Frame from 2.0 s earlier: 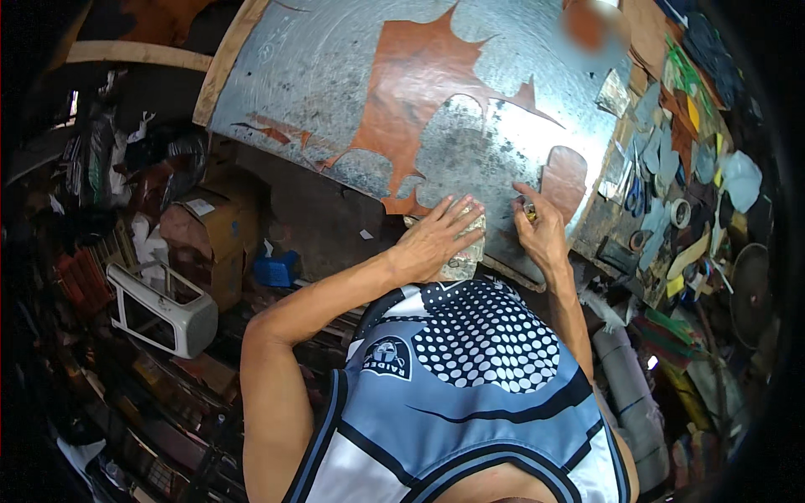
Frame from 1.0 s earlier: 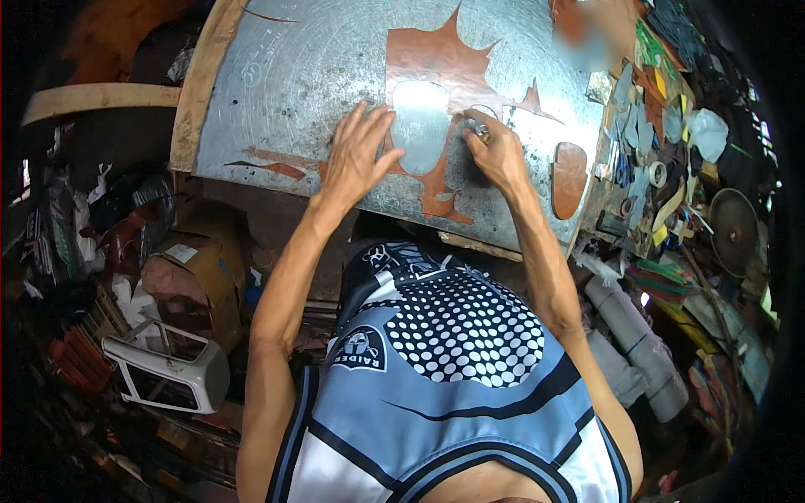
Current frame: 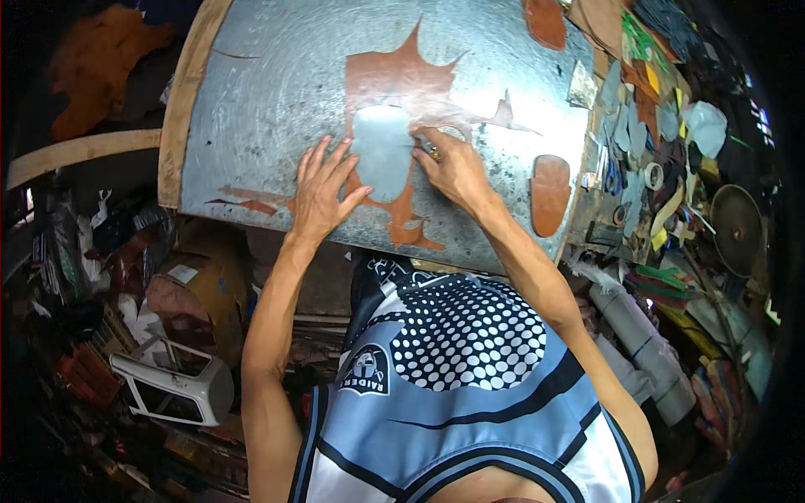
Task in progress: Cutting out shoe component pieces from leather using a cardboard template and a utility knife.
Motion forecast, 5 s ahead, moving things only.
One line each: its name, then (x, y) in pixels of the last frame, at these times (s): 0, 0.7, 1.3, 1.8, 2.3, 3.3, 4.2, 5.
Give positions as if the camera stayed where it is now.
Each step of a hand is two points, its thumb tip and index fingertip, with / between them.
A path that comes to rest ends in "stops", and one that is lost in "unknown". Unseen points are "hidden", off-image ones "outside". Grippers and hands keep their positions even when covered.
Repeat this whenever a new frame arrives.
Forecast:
grey cardboard template: (381, 151) (391, 148) (407, 146) (441, 133) (451, 137) (445, 162) (425, 138) (417, 135)
utility knife: (428, 147) (469, 228) (464, 280) (413, 150) (423, 147) (447, 189) (438, 194) (451, 182)
left hand: (367, 189)/(354, 158) (377, 182)/(365, 150) (394, 173)/(387, 151) (487, 153)/(456, 126) (503, 160)/(469, 132) (486, 173)/(452, 145) (403, 161)/(421, 135) (404, 166)/(420, 143)
right hand: (418, 150)/(420, 131) (454, 231)/(460, 220) (462, 289)/(466, 262) (412, 165)/(407, 142) (422, 153)/(421, 137) (445, 196)/(445, 185) (449, 202)/(435, 188) (469, 185)/(447, 180)

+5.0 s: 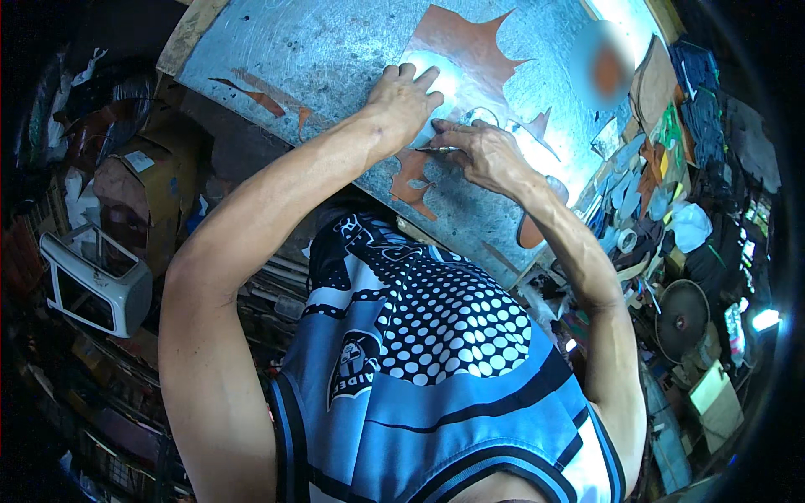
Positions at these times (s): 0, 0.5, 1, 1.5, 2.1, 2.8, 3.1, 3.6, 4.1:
grey cardboard template: (428, 91) (424, 90) (424, 87) (427, 91) (429, 87) (412, 102) (419, 102) (421, 104) (431, 99)
utility knife: (441, 148) (445, 140) (453, 122) (470, 96) (479, 71) (416, 78) (418, 75) (424, 73) (416, 65)
left hand: (400, 114)/(427, 100) (404, 117)/(427, 98) (404, 119)/(431, 105) (398, 120)/(429, 110) (412, 131)/(433, 110) (432, 136)/(430, 116) (426, 138)/(428, 116) (418, 131)/(432, 113) (422, 134)/(433, 111)
right hand: (459, 158)/(438, 145) (461, 145)/(441, 135) (473, 121)/(451, 117) (478, 100)/(466, 92) (487, 76)/(466, 67) (438, 85)/(420, 70) (437, 78)/(416, 65) (443, 73)/(426, 65) (436, 52)/(414, 55)

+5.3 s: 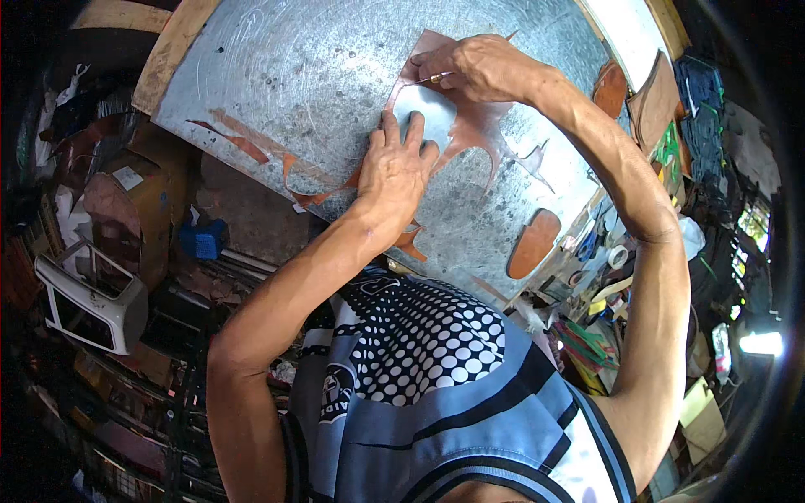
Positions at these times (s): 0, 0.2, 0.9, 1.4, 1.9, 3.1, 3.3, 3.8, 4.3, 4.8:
grey cardboard template: (421, 121) (423, 119) (424, 124) (424, 124) (422, 125) (420, 121) (424, 132) (422, 137) (421, 130) (388, 141)
utility knife: (435, 78) (437, 83) (446, 97) (463, 114) (460, 124) (461, 143) (470, 148) (434, 195) (444, 184) (460, 90)
jagged brown leather sheet: (472, 116) (472, 116) (472, 116) (472, 116) (472, 116) (472, 116) (472, 116) (472, 116) (484, 103) (466, 75)
left hand: (406, 168)/(424, 143) (413, 167)/(425, 143) (401, 164)/(428, 138) (403, 166)/(424, 135) (399, 162)/(424, 133) (399, 156)/(436, 130) (400, 162)/(429, 129) (374, 236)/(375, 205) (398, 128)/(397, 121) (345, 141)/(348, 133)
right hand: (444, 81)/(425, 72) (450, 88)/(427, 77) (463, 110)/(449, 88) (476, 129)/(468, 110) (467, 134)/(463, 120) (486, 159)/(468, 136) (483, 162)/(472, 140) (445, 215)/(444, 197) (442, 191)/(450, 175) (449, 91)/(460, 73)

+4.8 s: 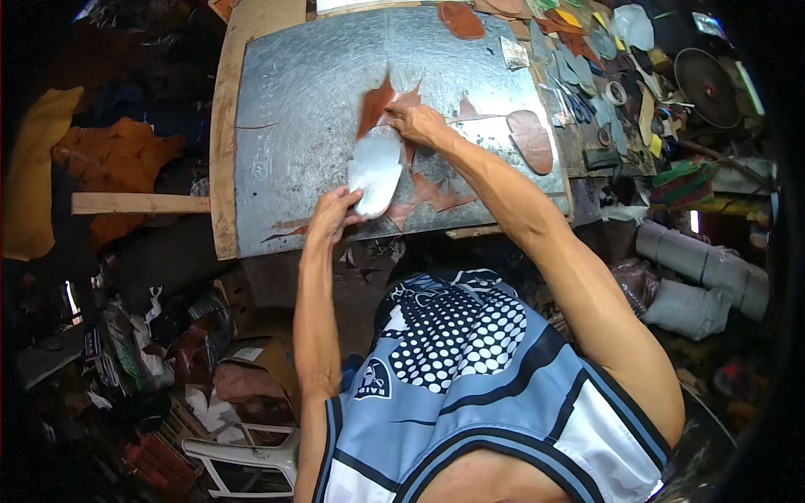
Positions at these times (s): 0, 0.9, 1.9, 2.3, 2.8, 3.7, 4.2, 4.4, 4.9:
grey cardboard template: (375, 170) (524, 135) (620, 34) hidden hidden hidden hidden hidden hidden
utility knife: (392, 116) (553, 163) (637, 62) (595, 108) (581, 127) stops
stack of oval brown leather pieces: (531, 141) (531, 141) (538, 148) (541, 143) (553, 114) (541, 116) (537, 114) (542, 115) (544, 133)
left hand: (358, 193)/(360, 191) (502, 173)/(497, 180) (502, 155)/(492, 121) (508, 149)/(494, 125) (510, 125)/(507, 118) (515, 104)/(507, 101) (523, 112)/(513, 106) (516, 107)/(506, 99) (518, 148)/(525, 128)
right hand: (387, 121)/(385, 109) (539, 148)/(541, 149) (631, 45)/(632, 46) (592, 99)/(595, 94) (552, 134)/(556, 117) (534, 141)/(544, 116) (531, 138)/(531, 116) (538, 131)/(538, 115) (549, 152)/(564, 131)

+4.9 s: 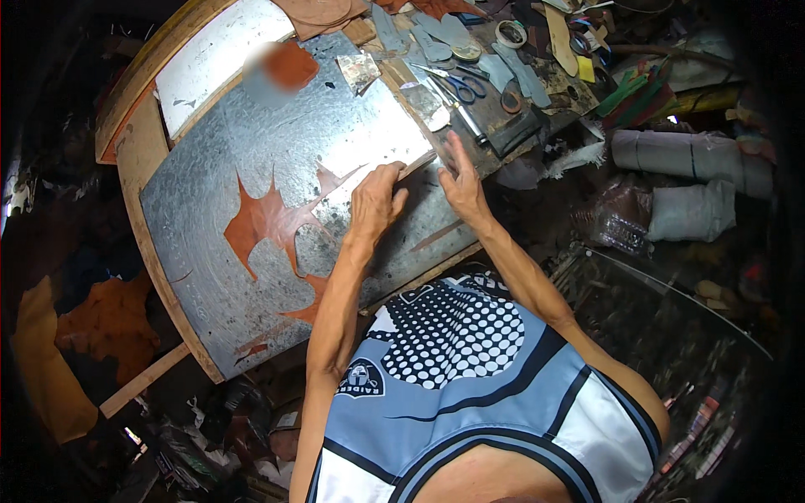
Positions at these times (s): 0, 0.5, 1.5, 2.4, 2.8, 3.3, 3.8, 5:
stack of oval brown leather pieces: (413, 170) (414, 171) (360, 136) (358, 128) (356, 131) stops
white pen: hidden hidden (418, 115) (396, 124) (394, 122) (410, 116) (396, 126) (394, 127)
left hand: (402, 185)/(399, 163) (402, 189)/(397, 171) (349, 131)/(349, 134) (379, 143)/(365, 128) (364, 139)/(364, 110) (379, 140)/(364, 116) stops
right hand: (440, 168)/(452, 133) (445, 167)/(432, 142) (417, 88)/(407, 102) (387, 126)/(386, 126) (385, 124)/(384, 124) (396, 119)/(393, 118) (385, 129)/(385, 129) (384, 128)/(387, 128)

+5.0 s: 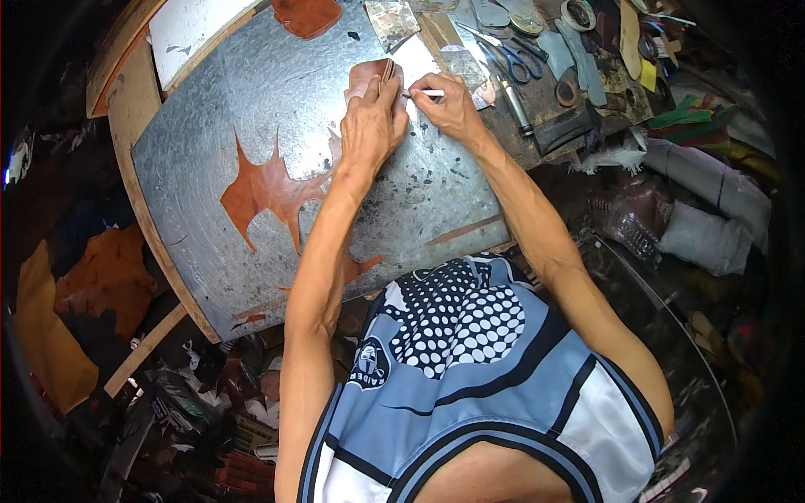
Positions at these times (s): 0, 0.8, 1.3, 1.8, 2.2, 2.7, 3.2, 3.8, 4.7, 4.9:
stack of oval brown leather pieces: (375, 91) (387, 98) (386, 105) (393, 98) (416, 68) (416, 78) (370, 59) (297, 5) (317, 16) outside
white pen: (426, 93) (454, 81) (447, 110) (394, 64) (465, 59) (445, 79) (446, 53) (376, 78) (386, 4) outside
left hand: (400, 106)/(399, 77) (392, 95)/(386, 64) (368, 96)/(343, 80) (369, 93)/(344, 65) (396, 84)/(384, 65) (392, 92)/(390, 74) (341, 74)/(339, 63) (286, 5)/(289, 0) (247, 33)/(229, 18) (235, 112)/(211, 106)
right hand: (413, 93)/(417, 92) (435, 78)/(432, 89) (436, 101)/(424, 111) (393, 72)/(396, 51) (432, 63)/(426, 48) (437, 78)/(429, 44) (415, 60)/(411, 48) (364, 76)/(358, 66) (352, 21)/(353, 14) (328, 2)/(335, 2)

